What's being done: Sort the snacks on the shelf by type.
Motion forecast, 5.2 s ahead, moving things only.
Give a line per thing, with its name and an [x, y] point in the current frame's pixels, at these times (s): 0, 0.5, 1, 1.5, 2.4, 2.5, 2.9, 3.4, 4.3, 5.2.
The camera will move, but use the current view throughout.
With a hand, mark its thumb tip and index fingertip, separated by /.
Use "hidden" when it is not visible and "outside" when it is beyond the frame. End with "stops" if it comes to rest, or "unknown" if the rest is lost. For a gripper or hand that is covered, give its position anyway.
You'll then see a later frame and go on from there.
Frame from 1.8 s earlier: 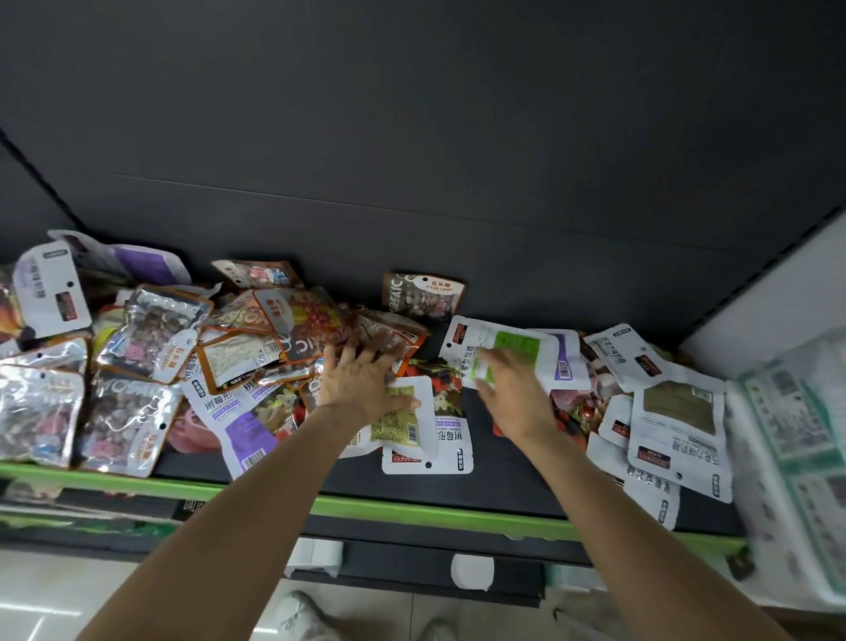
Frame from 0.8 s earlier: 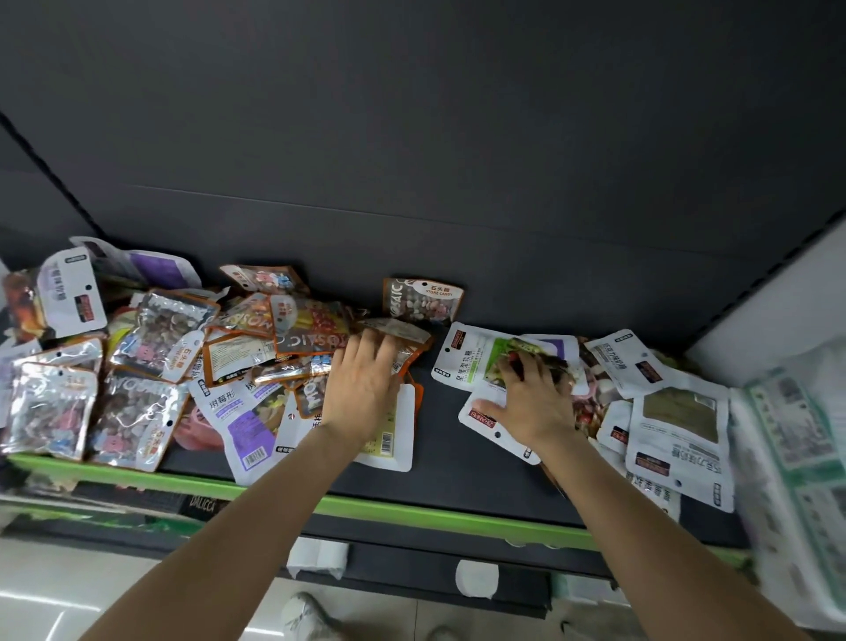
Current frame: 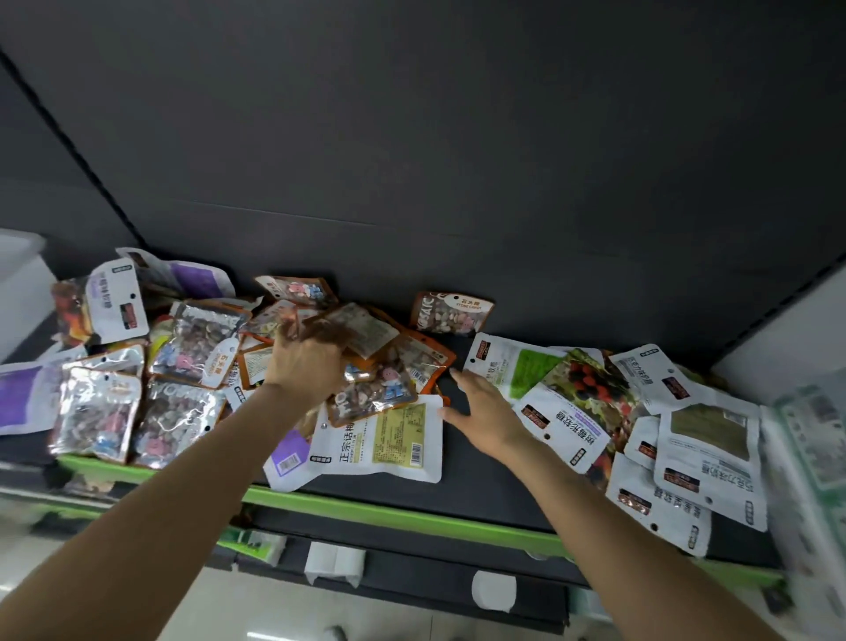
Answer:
white pouch with yellow label: [378, 437] [378, 437] [394, 442] [494, 399] [561, 396] stops
white and purple berry pouch: [280, 449] [280, 449] [280, 449] [280, 449] [280, 449] [280, 449] [280, 449] [275, 443] [515, 395] [542, 401]
orange-edged snack packet: [354, 332] [338, 325] [336, 326] [338, 326] [372, 329] stops
left hand: [339, 350]/[342, 341] [349, 389]/[348, 327] [365, 400]/[352, 333] [367, 403]/[351, 330] [305, 391]/[315, 331] [291, 411]/[304, 348] [256, 445]/[253, 366] [266, 400]/[261, 351] [433, 433]/[437, 370] [313, 495]/[323, 410]
right hand: [438, 404]/[451, 363] [404, 413]/[428, 354] [427, 402]/[432, 400] [448, 415]/[452, 376] [367, 412]/[384, 357] [322, 421]/[344, 359] [331, 411]/[342, 360] [332, 427]/[337, 431] [482, 419]/[497, 372] [377, 438]/[401, 388]

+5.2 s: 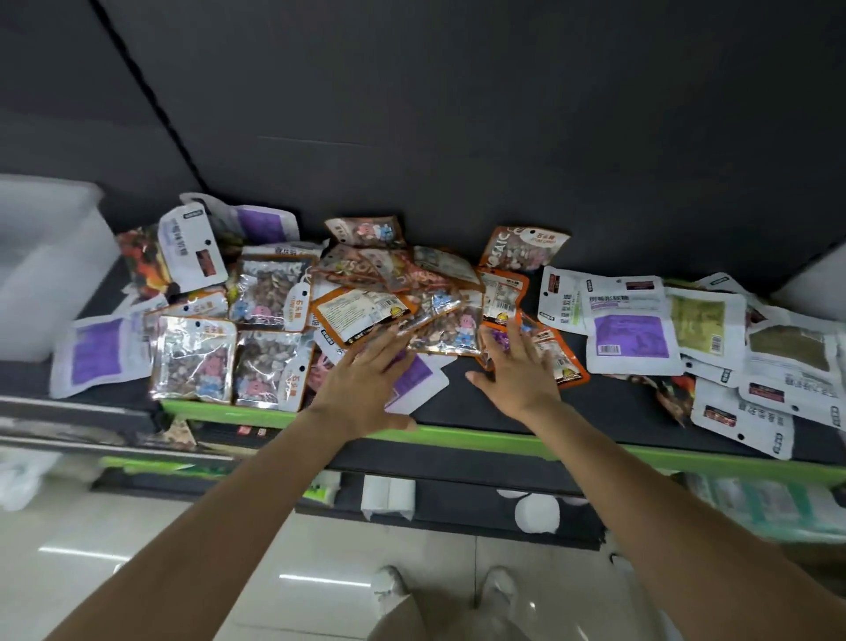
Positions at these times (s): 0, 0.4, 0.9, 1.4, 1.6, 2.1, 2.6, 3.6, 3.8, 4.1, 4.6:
white and purple berry pouch: [403, 377] [367, 385] [389, 374] [666, 340] [676, 343] [630, 336] stops
white and purple berry pouch: hidden hidden [407, 361] [407, 361] [407, 361] [407, 361] [397, 350] [647, 319] [650, 336] [658, 337] [670, 340]
left hand: [422, 422]/[415, 345] [373, 417]/[405, 365] [377, 360]/[376, 351] [550, 372]/[528, 314] [553, 382]/[528, 319] [430, 385]/[418, 344] [364, 405]/[378, 389] [567, 334]/[552, 298] [555, 377]/[531, 310] [539, 386]/[521, 317] [447, 319]/[445, 282]
right hand: [469, 370]/[484, 323] [464, 375]/[477, 326] [431, 364]/[416, 339] [702, 337]/[681, 345] [691, 356]/[709, 309] [546, 354]/[552, 307] [479, 385]/[477, 337] [739, 316]/[725, 303] [700, 344]/[707, 290] [628, 352]/[629, 305] [525, 321]/[538, 270]

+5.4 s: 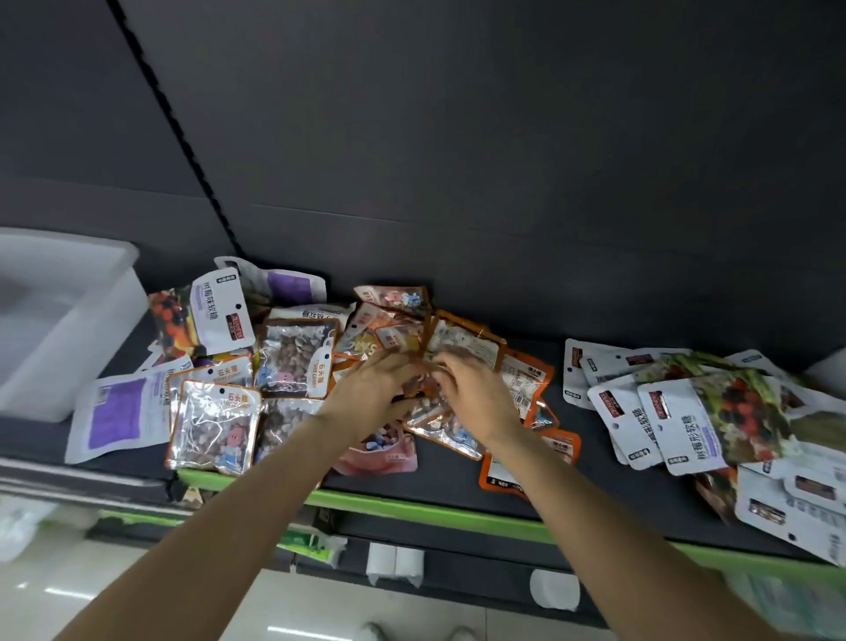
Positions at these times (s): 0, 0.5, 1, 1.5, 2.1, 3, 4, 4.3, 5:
white and purple fruit-print pouch: [202, 316] [202, 316] [202, 316] [213, 317] [198, 301] [565, 305] [610, 362] [587, 362] [587, 362]
white and brown snack pouch: [307, 316] [307, 316] [307, 316] [307, 316] [291, 316] [659, 380] [724, 377] [724, 377] hidden
left hand: [418, 399]/[430, 356] [332, 415]/[319, 353] [290, 357]/[297, 324] [198, 328]/[186, 275] [153, 286]/[159, 286] [557, 287]/[558, 286] [604, 381]/[616, 356] [389, 342]/[388, 328] [204, 273]/[223, 245]
right hand: [437, 368]/[436, 350] [387, 372]/[392, 325] [345, 373]/[359, 338] [284, 333]/[303, 317] [312, 302]/[310, 293] [705, 353]/[675, 329] [668, 383]/[652, 357] [469, 355]/[457, 334] [294, 360]/[326, 318]

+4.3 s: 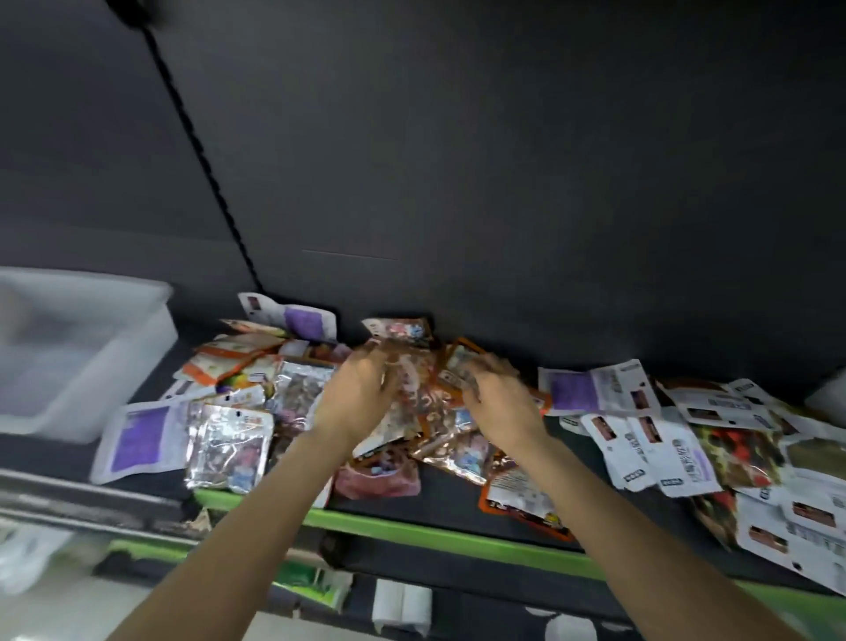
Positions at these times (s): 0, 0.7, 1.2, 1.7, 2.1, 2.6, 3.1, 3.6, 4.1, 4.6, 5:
bent white and purple pouch: [291, 319] [294, 317] [258, 335] [250, 343] [262, 332] [384, 308] [735, 356] [767, 400] [736, 405] hidden hidden
white pouch with purple label: [145, 437] [145, 437] [145, 437] [148, 440] [173, 371] [293, 304] [618, 354] [640, 387] [631, 384] stops
left hand: [394, 366]/[393, 355] [232, 308]/[250, 283] [219, 309]/[231, 315] [183, 402]/[189, 388] [164, 342]/[167, 345] [274, 269]/[281, 274] [624, 305]/[619, 310] [669, 414]/[660, 389] [402, 364]/[405, 354] [220, 377]/[209, 347] [204, 383]/[204, 352]
right hand: [467, 379]/[457, 361] [308, 386]/[338, 348] [294, 359]/[302, 316] [269, 373]/[281, 351] [290, 343]/[301, 343] [423, 327]/[425, 331] [797, 391]/[774, 378] [744, 441]/[732, 428] [514, 376]/[499, 356] [288, 399]/[308, 350] [220, 417]/[251, 365]

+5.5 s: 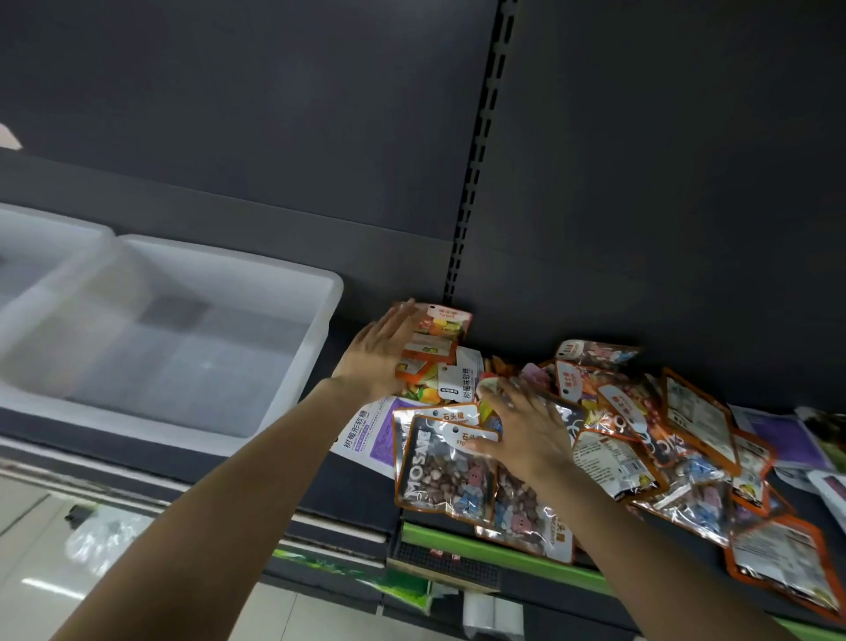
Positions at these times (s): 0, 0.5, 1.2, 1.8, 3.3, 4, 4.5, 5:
white pouch with purple label: hidden hidden hidden [497, 333] outside outside outside outside
green citrus-print candy pouch: [443, 379] [443, 379] [439, 359] [439, 353] outside [800, 518] [816, 514] [826, 516]
bunch of orange snack packets: [430, 340] [414, 334] [372, 357] [341, 367] stops
left hand: [425, 379]/[421, 304] [403, 324]/[414, 308] [393, 391]/[394, 347] [440, 356]/[443, 347] outside outside [754, 480]/[745, 408] [708, 448]/[686, 423]
right hand: [463, 435]/[480, 377] [461, 438]/[479, 375] [461, 371]/[465, 371] [524, 333]/[521, 345] outside outside [834, 515]/[837, 449] [793, 481]/[791, 422]

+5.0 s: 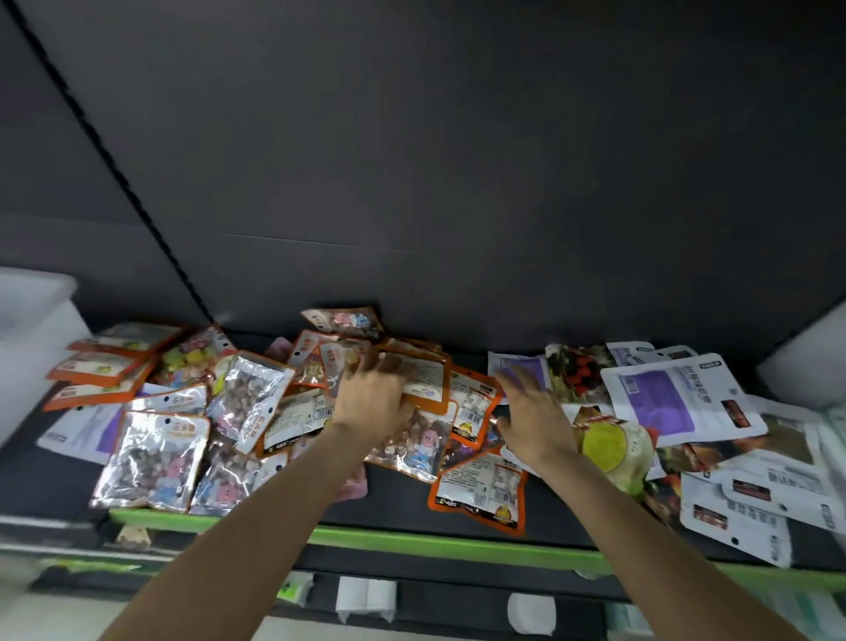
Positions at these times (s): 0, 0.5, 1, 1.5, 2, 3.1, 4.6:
white and purple candy pouch: [87, 430] [87, 430] [87, 430] [87, 430] [87, 430] [87, 430] [364, 373]
silver stone candy packet: [152, 461] [152, 461] [152, 461] [152, 461] [162, 459] [140, 357] [185, 346]
silver stone candy packet: [169, 399] [169, 399] [169, 399] [169, 399] [177, 403] [97, 332] [115, 334]
orange-edged snack packet: [412, 377] [272, 341] [161, 320] [99, 341] [99, 341] hidden hidden
orange-edged stone candy packet: hidden [408, 361] [263, 332] [164, 345] [166, 351] hidden hidden
left hand: [410, 392]/[403, 373] [249, 356]/[283, 313] [108, 338]/[133, 313] [123, 406]/[131, 366] [152, 444]/[158, 385] [127, 438]/[113, 368] [332, 402]/[317, 341]
right hand: [495, 413]/[496, 358] [395, 380]/[393, 356] [256, 343]/[259, 333] [165, 362]/[167, 341] [176, 414]/[205, 362] [152, 417]/[184, 375] [350, 409]/[391, 358]

